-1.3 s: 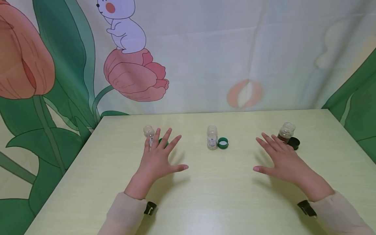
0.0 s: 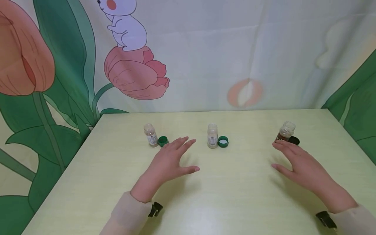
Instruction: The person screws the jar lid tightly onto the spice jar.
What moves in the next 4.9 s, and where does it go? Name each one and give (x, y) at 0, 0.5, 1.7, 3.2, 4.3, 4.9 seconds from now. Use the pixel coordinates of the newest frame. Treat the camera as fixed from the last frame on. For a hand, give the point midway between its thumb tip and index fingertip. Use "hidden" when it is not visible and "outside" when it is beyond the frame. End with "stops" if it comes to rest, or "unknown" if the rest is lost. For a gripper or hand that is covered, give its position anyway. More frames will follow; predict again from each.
left hand: (192, 150) (201, 153) (233, 147) (254, 136) (265, 131) (266, 131)
right hand: (260, 152) (267, 152) (282, 143) (287, 137) (284, 137) (283, 137)

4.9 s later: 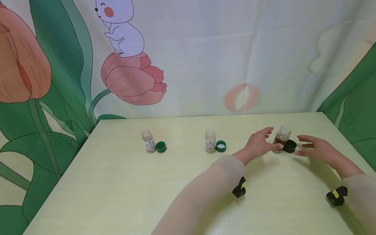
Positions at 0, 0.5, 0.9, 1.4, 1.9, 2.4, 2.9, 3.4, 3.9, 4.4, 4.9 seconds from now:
black jar lid: (290, 146) (290, 146) (290, 146) (290, 147) (290, 147) (290, 146) (290, 146) (290, 145) (291, 144) (293, 142) (297, 140)

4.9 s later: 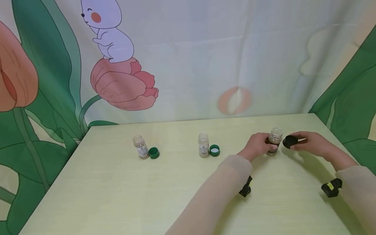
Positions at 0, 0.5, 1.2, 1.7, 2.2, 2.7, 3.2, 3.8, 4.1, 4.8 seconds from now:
black jar lid: (290, 142) (292, 137) (291, 135) (292, 134) (293, 132) (293, 131) (293, 129) (291, 128) (290, 127) (282, 128)
right hand: (275, 138) (276, 134) (275, 132) (276, 131) (276, 130) (275, 129) (273, 128) (272, 127) (271, 128) (265, 128)

